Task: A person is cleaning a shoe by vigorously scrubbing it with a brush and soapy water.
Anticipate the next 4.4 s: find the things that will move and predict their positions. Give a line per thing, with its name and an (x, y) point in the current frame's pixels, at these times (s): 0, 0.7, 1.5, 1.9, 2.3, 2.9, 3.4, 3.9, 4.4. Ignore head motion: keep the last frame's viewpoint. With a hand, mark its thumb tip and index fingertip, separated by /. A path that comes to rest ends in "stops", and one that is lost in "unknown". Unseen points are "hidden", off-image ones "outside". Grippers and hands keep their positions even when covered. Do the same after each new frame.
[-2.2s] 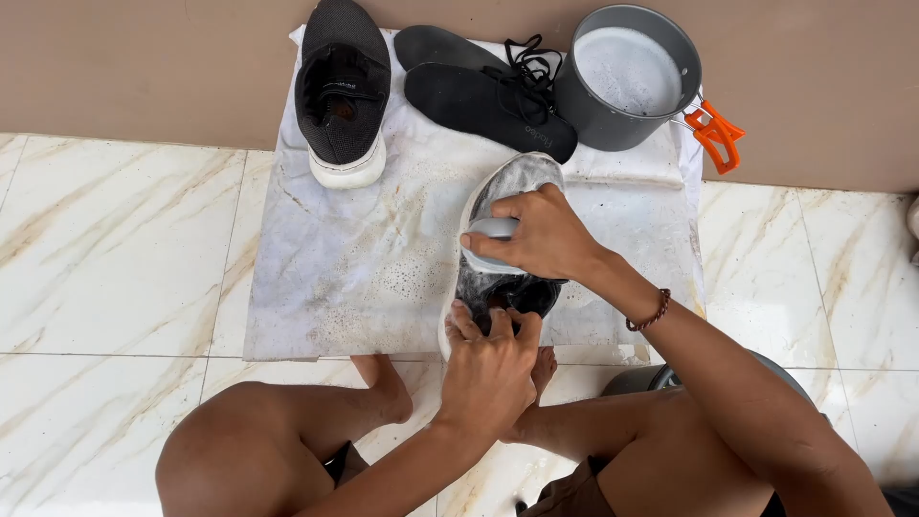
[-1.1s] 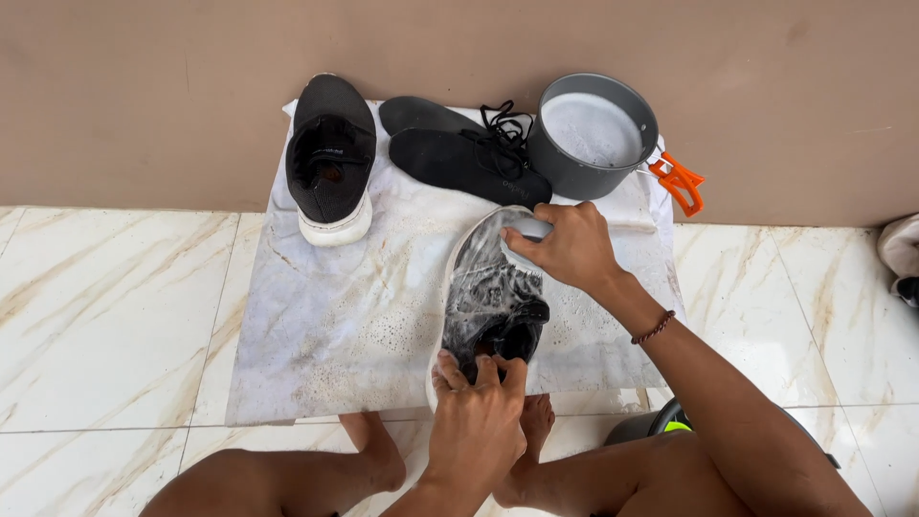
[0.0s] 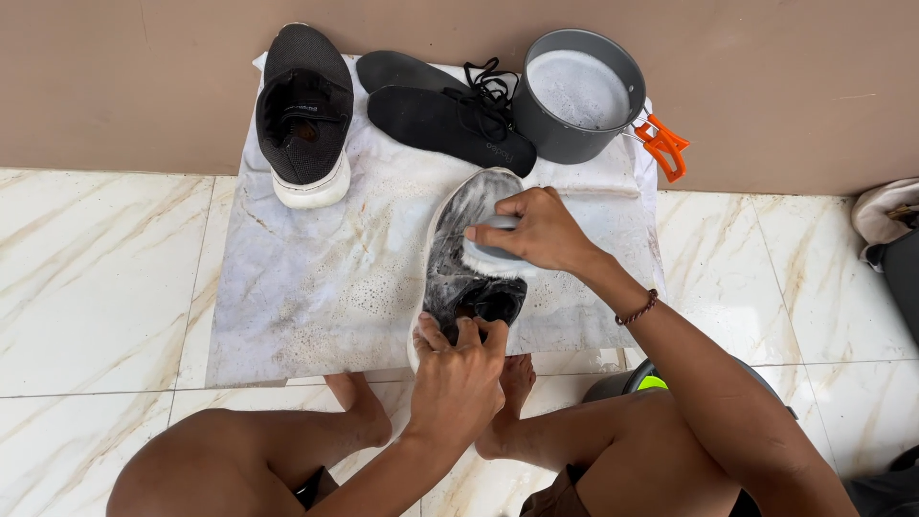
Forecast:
soapy black sneaker with white sole: (472, 269) (474, 265) (470, 246) (482, 244) (490, 257) (484, 248) (489, 246) (492, 258) (498, 258)
gray scrub brush with white bristles: (495, 247) (508, 211) (547, 196) (506, 255) (494, 304) (518, 213) (472, 295) (491, 261) (479, 284)
left hand: (469, 368)/(477, 325) (470, 364)/(477, 325) (463, 307)/(457, 297) (448, 276)/(453, 281) (463, 290)/(472, 266) (456, 290)/(462, 256) (461, 310)/(465, 258) (473, 307)/(470, 261) (467, 316)/(454, 253)
right hand: (467, 233)/(534, 220) (483, 209)/(540, 212) (551, 153)/(551, 177) (485, 236)/(501, 251) (470, 274)/(504, 299) (509, 188)/(533, 225) (459, 275)/(484, 304) (479, 234)/(498, 264) (469, 257)/(502, 286)

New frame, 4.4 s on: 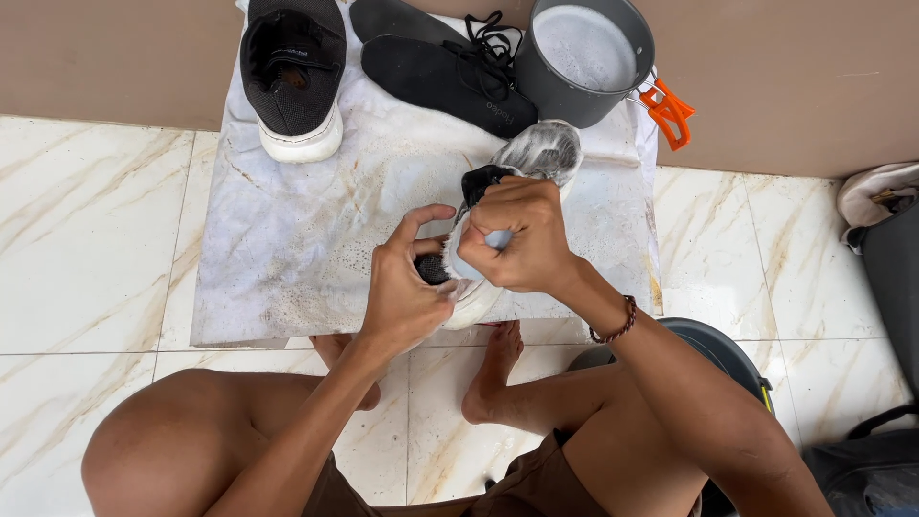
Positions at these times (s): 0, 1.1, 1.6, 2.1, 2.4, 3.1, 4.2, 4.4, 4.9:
gray scrub brush with white bristles: (477, 248) (497, 221) (492, 233) (486, 236) (507, 216) (501, 214) (522, 180) (475, 221) (510, 233)
left hand: (462, 282)/(451, 217) (473, 273)/(455, 212) (475, 275)/(457, 210) (475, 277)/(458, 212) (476, 277)/(457, 214) (472, 272)/(452, 210) (481, 280)/(458, 214) (476, 277)/(449, 212) (470, 270)/(437, 204)
right hand: (467, 220)/(500, 252) (490, 187)/(515, 224) (473, 208)/(503, 241) (472, 210)/(499, 242) (504, 184)/(526, 219) (492, 181)/(512, 217) (522, 148)/(536, 189) (470, 185)/(497, 225) (511, 194)/(530, 239)

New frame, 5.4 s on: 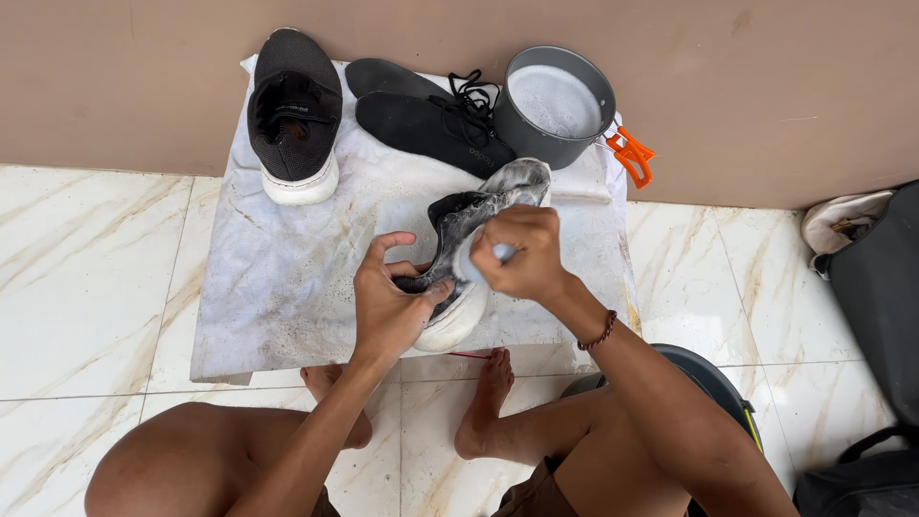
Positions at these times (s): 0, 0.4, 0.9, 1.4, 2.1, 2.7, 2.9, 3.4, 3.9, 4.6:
soapy black sneaker with white sole: (471, 254) (476, 254) (474, 256) (431, 219) (406, 227) (412, 238) stops
gray scrub brush with white bristles: (484, 256) (528, 200) (521, 204) (518, 216) (502, 232) (484, 271) (467, 283) (448, 290) (521, 242) (493, 228)
left hand: (450, 288)/(417, 241) (453, 286)/(420, 242) (454, 284)/(420, 242) (418, 258)/(402, 214) (405, 300)/(425, 282) (440, 265)/(452, 237) (440, 260)/(452, 234) (441, 253)/(451, 233) (446, 255)/(458, 241) (428, 256)/(442, 251)
right hand: (476, 231)/(496, 263) (547, 170)/(554, 205) (534, 172)/(542, 206) (529, 181)/(545, 221) (505, 192)/(527, 235) (483, 238)/(518, 281) (470, 272)/(497, 308) (442, 294)/(464, 322) (529, 217)/(551, 251) (506, 197)/(527, 228)

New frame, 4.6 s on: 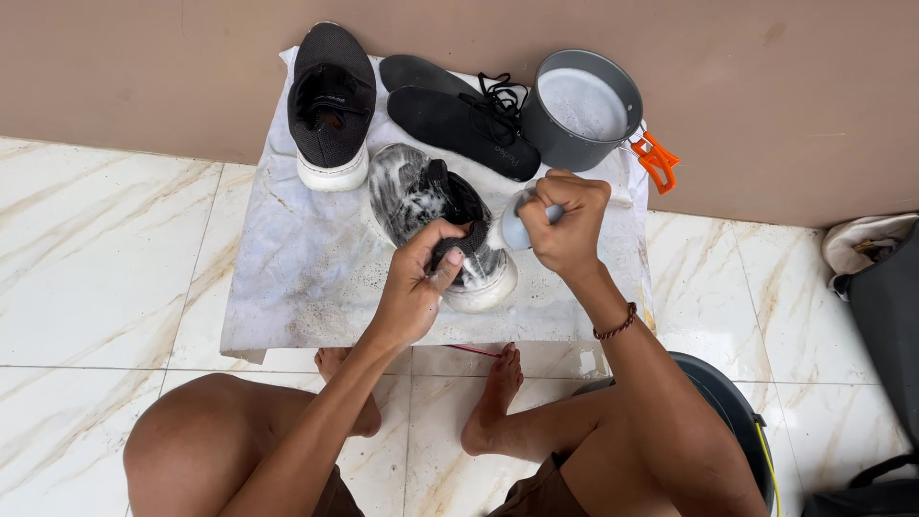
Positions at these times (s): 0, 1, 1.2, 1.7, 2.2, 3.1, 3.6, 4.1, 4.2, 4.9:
soapy black sneaker with white sole: (441, 225) (440, 226) (433, 226) (450, 249) (448, 251) (443, 257) (448, 259) (453, 258) (445, 257) (426, 253)
gray scrub brush with white bristles: (520, 225) (505, 222) (490, 263) (507, 241) (499, 241) (499, 227) (502, 223) (508, 212) (513, 213) (493, 233)
left hand: (455, 249)/(468, 245) (440, 252)/(446, 244) (432, 250)/(439, 242) (405, 241)/(418, 232) (405, 246)/(417, 233) (404, 258)/(418, 242) (401, 271)/(417, 256) (420, 274)/(427, 269) (420, 274)/(423, 270) (476, 285)/(466, 230)
right hand: (534, 196)/(553, 227) (520, 188)/(547, 219) (491, 239)/(520, 271) (514, 209)/(547, 239) (504, 208)/(531, 234) (511, 197)/(532, 229) (525, 193)/(530, 221) (513, 168)/(516, 206) (508, 170)/(512, 205) (480, 297)/(490, 250)

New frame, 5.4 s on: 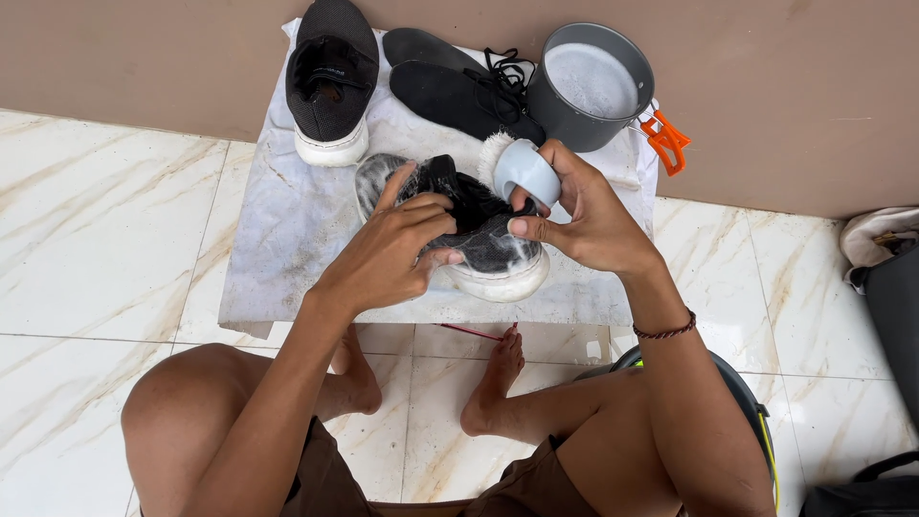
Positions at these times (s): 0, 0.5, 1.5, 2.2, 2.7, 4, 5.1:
soapy black sneaker with white sole: (452, 227) (458, 238) (422, 234) (420, 243) (422, 240) (413, 219) (426, 247)
gray scrub brush with white bristles: (518, 171) (592, 184) (529, 213) (515, 212) (499, 213) (449, 262) (565, 190)
left hand: (460, 251)/(454, 243) (479, 252)/(484, 241) (470, 235)/(483, 222) (480, 244)/(493, 235) (475, 254)/(486, 252) (442, 206)/(442, 184) (506, 250)/(510, 223)
right hand: (506, 227)/(523, 191) (587, 140)/(598, 185) (525, 186)/(538, 218) (515, 187)/(530, 220) (490, 187)/(512, 217) (429, 288)/(437, 310) (575, 167)/(577, 199)

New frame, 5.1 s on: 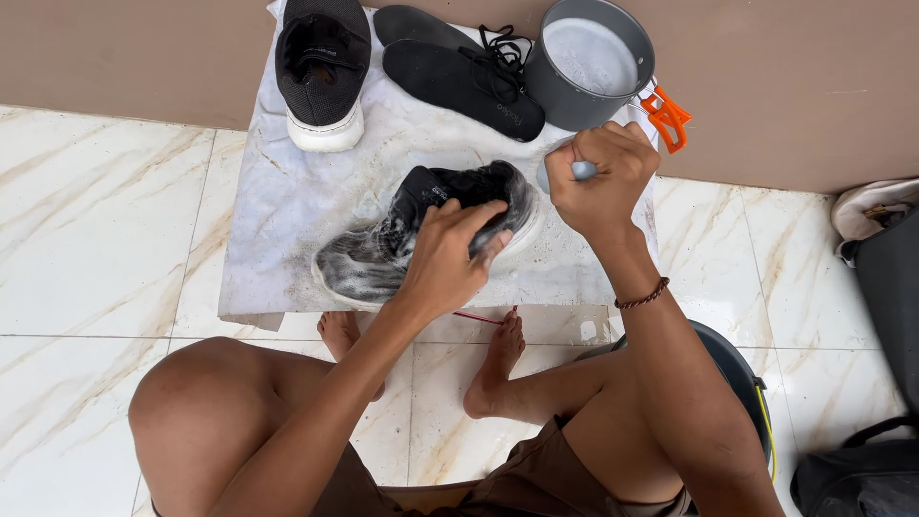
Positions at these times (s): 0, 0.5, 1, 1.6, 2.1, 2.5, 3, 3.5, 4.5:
soapy black sneaker with white sole: (425, 233) (432, 250) (431, 248) (422, 254) (440, 246) (441, 248) stops
gray scrub brush with white bristles: (566, 171) (536, 181) (531, 154) (471, 195) (403, 235) (400, 228) (405, 231) (420, 208) (416, 237)
left hand: (507, 234)/(510, 206) (451, 224)/(450, 187) (464, 211)/(449, 214) (357, 229)/(333, 184) (367, 236)/(377, 205) (376, 236)/(360, 206) (359, 213)/(373, 204) (373, 224)/(379, 215) (379, 233)/(400, 216)
right hand: (575, 147)/(578, 179) (535, 128)/(551, 173) (528, 128)/(539, 143) (477, 164)/(485, 180) (404, 210)/(424, 219) (392, 223)/(420, 216) (394, 232)/(416, 218) (410, 200)/(434, 197) (393, 227)/(420, 233)

